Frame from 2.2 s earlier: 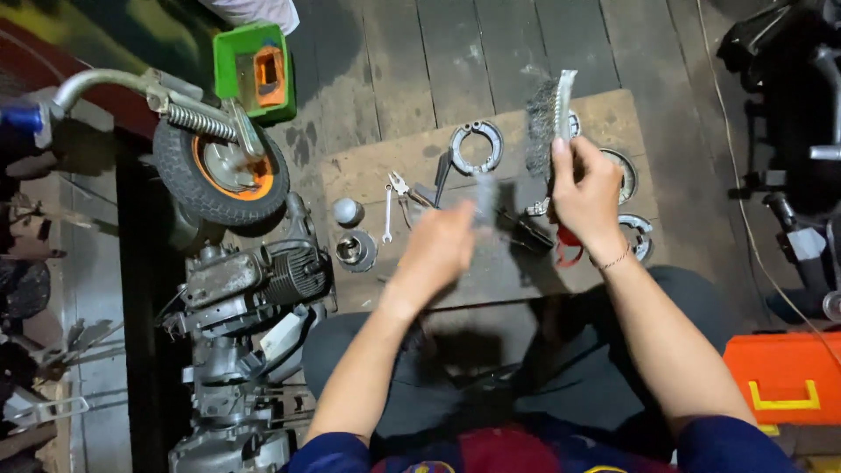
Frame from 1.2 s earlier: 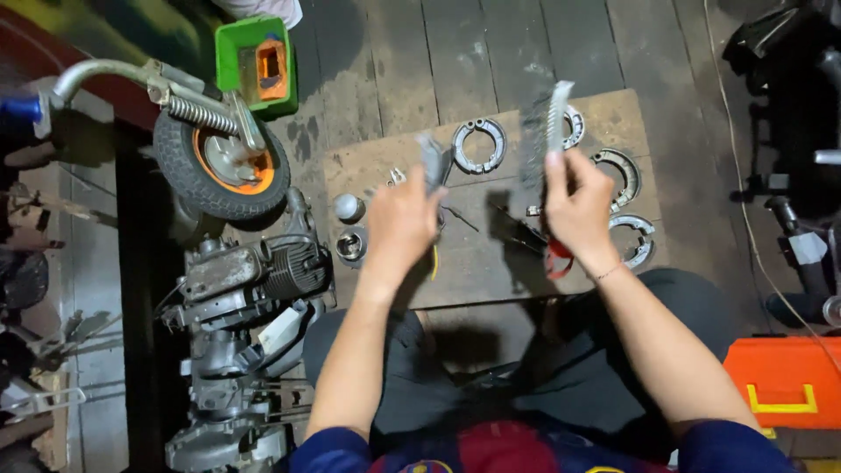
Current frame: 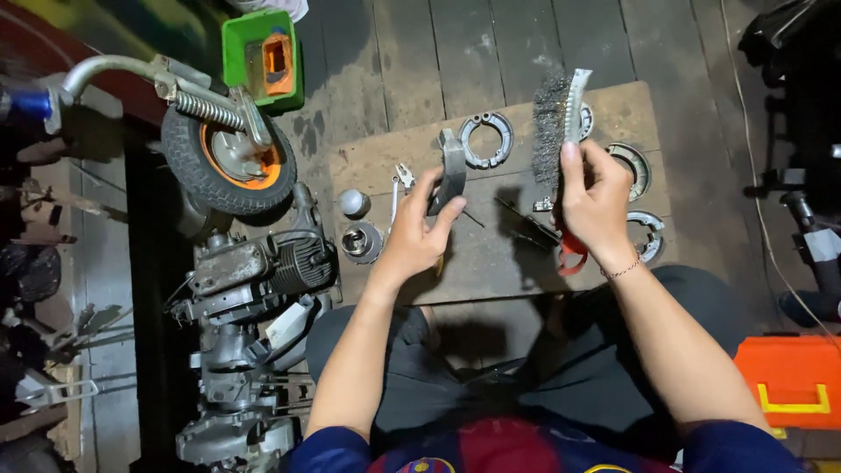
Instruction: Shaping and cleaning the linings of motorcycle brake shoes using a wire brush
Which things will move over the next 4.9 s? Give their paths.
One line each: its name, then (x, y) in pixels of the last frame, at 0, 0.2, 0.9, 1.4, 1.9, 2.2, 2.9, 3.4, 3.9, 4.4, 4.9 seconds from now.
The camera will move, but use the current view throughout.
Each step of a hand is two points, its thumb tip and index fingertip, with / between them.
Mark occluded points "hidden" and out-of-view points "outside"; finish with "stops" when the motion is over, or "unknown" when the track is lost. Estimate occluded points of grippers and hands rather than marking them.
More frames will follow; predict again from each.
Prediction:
wire brush with red handle: (569, 160) (555, 172) (557, 158) (540, 177) (532, 184) (589, 144) (566, 160) (554, 169) (548, 173) (542, 177) (539, 181)
curved brake shoe with dark lining: (452, 168) (457, 170) (457, 169) (426, 156) (479, 199) (479, 185) (446, 170) (430, 191) (429, 199) (422, 204) (405, 193)
left hand: (462, 200)/(456, 174) (481, 205)/(469, 181) (465, 191)/(450, 177) (464, 188)/(448, 177) (494, 219)/(489, 208) (478, 199)/(472, 180) (453, 202)/(464, 181) (412, 180)/(435, 213) (410, 179)/(423, 224) (412, 181)/(416, 229) (365, 173)/(413, 216)
right hand: (567, 146)/(562, 182) (550, 158)/(547, 194) (547, 152)/(546, 184) (537, 163)/(535, 192) (541, 158)/(539, 190) (589, 129)/(571, 169) (570, 146)/(561, 181) (552, 153)/(551, 190) (544, 159)/(546, 193) (541, 162)/(545, 198) (537, 167)/(542, 200)

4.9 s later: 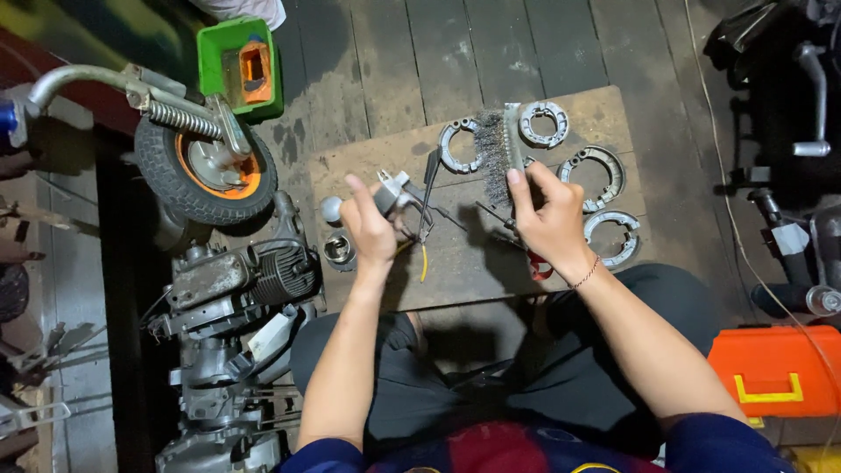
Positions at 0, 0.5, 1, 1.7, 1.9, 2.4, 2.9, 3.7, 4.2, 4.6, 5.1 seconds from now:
wire brush with red handle: (516, 183) (489, 211) (477, 222) (478, 218) (477, 220) (516, 191) (493, 218) (484, 203) (517, 185) stops
curved brake shoe with dark lining: (386, 198) (436, 218) (409, 200) (414, 206) (406, 204) (406, 213) (403, 207) (409, 203) (397, 186) (410, 183) (405, 187)
left hand: (345, 180)/(395, 221) (442, 211)/(428, 222) (410, 195)/(412, 216) (432, 202)/(416, 219) (424, 198)/(408, 213) (364, 209)/(404, 215) (414, 216)/(394, 217) (407, 213)/(397, 217) (424, 196)/(408, 192) (420, 194)/(407, 189) (408, 191)/(391, 206)
right hand: (515, 169)/(520, 201) (482, 203)/(499, 226) (472, 214)/(490, 234) (474, 211)/(492, 232) (471, 214)/(489, 234) (508, 180)/(524, 204) (483, 210)/(507, 231) (477, 202)/(497, 213) (513, 171)/(528, 189) (530, 180)/(520, 179) (512, 192)/(509, 187)

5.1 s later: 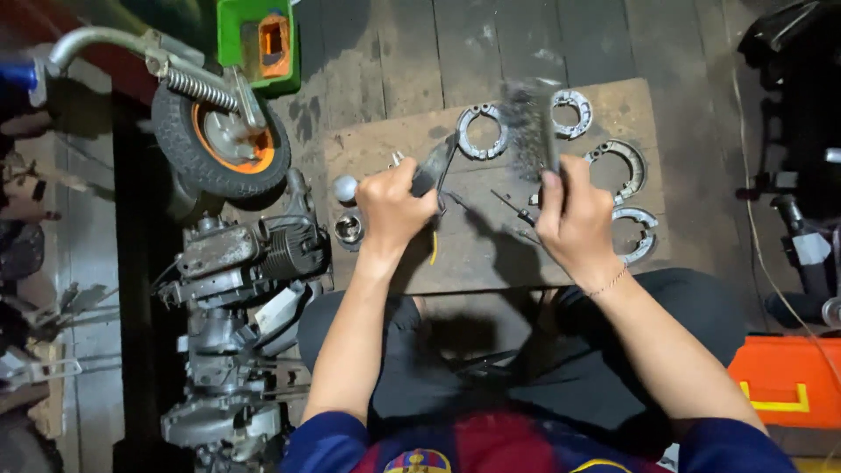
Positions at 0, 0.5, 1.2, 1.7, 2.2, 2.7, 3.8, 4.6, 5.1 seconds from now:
wire brush with red handle: (549, 173) (507, 202) (538, 179) (530, 185) (546, 168) (538, 168) (536, 159) (513, 201) (540, 166)
curved brake shoe with dark lining: (430, 171) (441, 173) (425, 170) (429, 175) (434, 192) (439, 190) (432, 180) stops
left hand: (432, 175)/(415, 189) (436, 177)/(417, 190) (425, 175)/(410, 187) (440, 176)/(419, 192) (441, 184)/(431, 193) (443, 181)/(432, 192) (446, 175)/(422, 184) (447, 180)/(418, 189) (441, 182)/(419, 194)
right hand: (540, 183)/(537, 177) (508, 196)/(515, 194) (535, 176)/(538, 179) (535, 177)/(525, 212) (541, 178)/(535, 209) (549, 156)/(553, 187) (537, 158)/(545, 189) (514, 181)/(529, 205) (530, 178)/(539, 204)

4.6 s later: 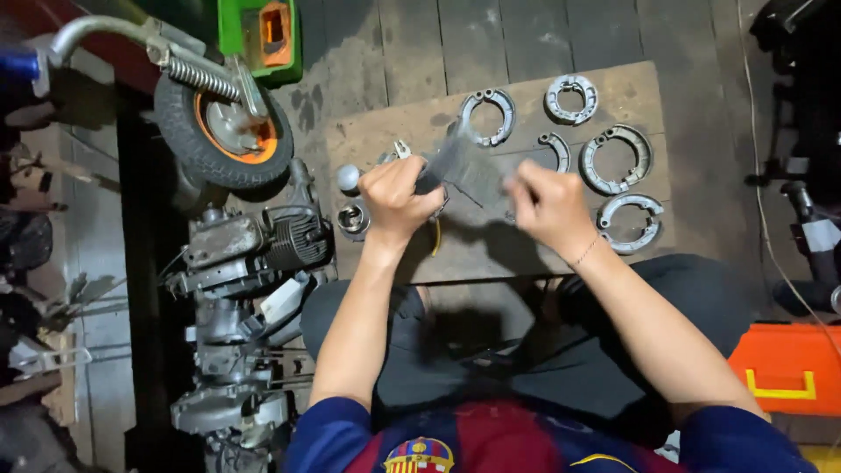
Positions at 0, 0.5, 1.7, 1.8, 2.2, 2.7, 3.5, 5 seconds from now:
wire brush with red handle: (515, 188) (542, 152) (526, 153) (518, 180) (525, 166) (516, 184) (548, 136) (555, 147)
curved brake shoe with dark lining: (436, 169) (431, 168) (422, 174) (421, 166) (429, 171) (425, 170) (419, 171) (414, 148)
left hand: (446, 167)/(418, 177) (441, 170)/(419, 182) (432, 160)/(413, 182) (437, 157)/(412, 179) (434, 161)/(418, 179) (437, 154)/(410, 183) (431, 163)/(410, 182) (392, 125)/(418, 118)
right hand: (516, 168)/(531, 193) (532, 164)/(541, 191) (528, 157)/(533, 191) (523, 167)/(531, 205) (532, 155)/(541, 188) (517, 162)/(534, 196) (559, 133)/(554, 165) (560, 137)/(565, 181)

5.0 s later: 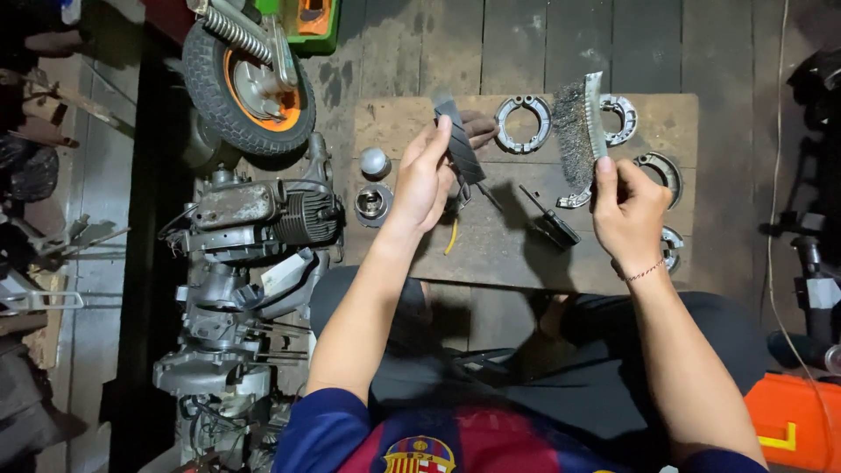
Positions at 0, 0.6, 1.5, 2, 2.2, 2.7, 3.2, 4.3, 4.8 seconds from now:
wire brush with red handle: (601, 164) (601, 165) (594, 166) (596, 167) (593, 169) (593, 170) (589, 169) (579, 177) (580, 177)
curved brake shoe with dark lining: (459, 142) (453, 147) (446, 145) (447, 151) (443, 150) (432, 152) (430, 148) (481, 164) (484, 162)
left hand: (443, 114)/(468, 111) (423, 110)/(455, 118) (415, 109)/(453, 121) (414, 108)/(443, 121) (409, 109)/(440, 128) (417, 110)/(439, 160) (416, 112)/(437, 160) (465, 150)/(460, 182) (470, 148)/(460, 183)
right hand: (608, 155)/(604, 200) (606, 158)/(601, 200) (600, 161)/(599, 202) (596, 164)/(594, 199) (594, 164)/(591, 197) (596, 166)/(591, 198) (594, 165)/(590, 196) (581, 176)/(580, 213) (582, 175)/(586, 191)

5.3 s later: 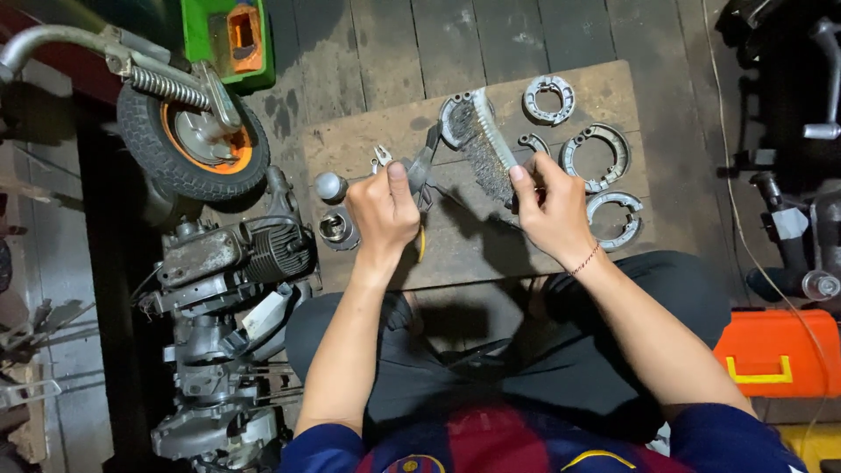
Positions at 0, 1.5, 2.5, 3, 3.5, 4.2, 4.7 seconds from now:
wire brush with red handle: (515, 172) (530, 174) (511, 178) (531, 160) (527, 168) (512, 189) (516, 184)
curved brake shoe with dark lining: (417, 175) (377, 183) (386, 175) (412, 151) (419, 159) (428, 174) (421, 174)
left hand: (389, 163)/(399, 196) (316, 146)/(379, 187) (352, 136)/(403, 177) (436, 163)/(417, 164) (434, 165)/(420, 170) (437, 184)/(425, 187) (418, 180)/(409, 187)
right hand: (518, 166)/(522, 189) (534, 166)/(536, 211) (517, 177)/(525, 204) (535, 163)/(533, 192) (527, 169)/(534, 194) (513, 183)/(529, 216) (521, 178)/(532, 214)

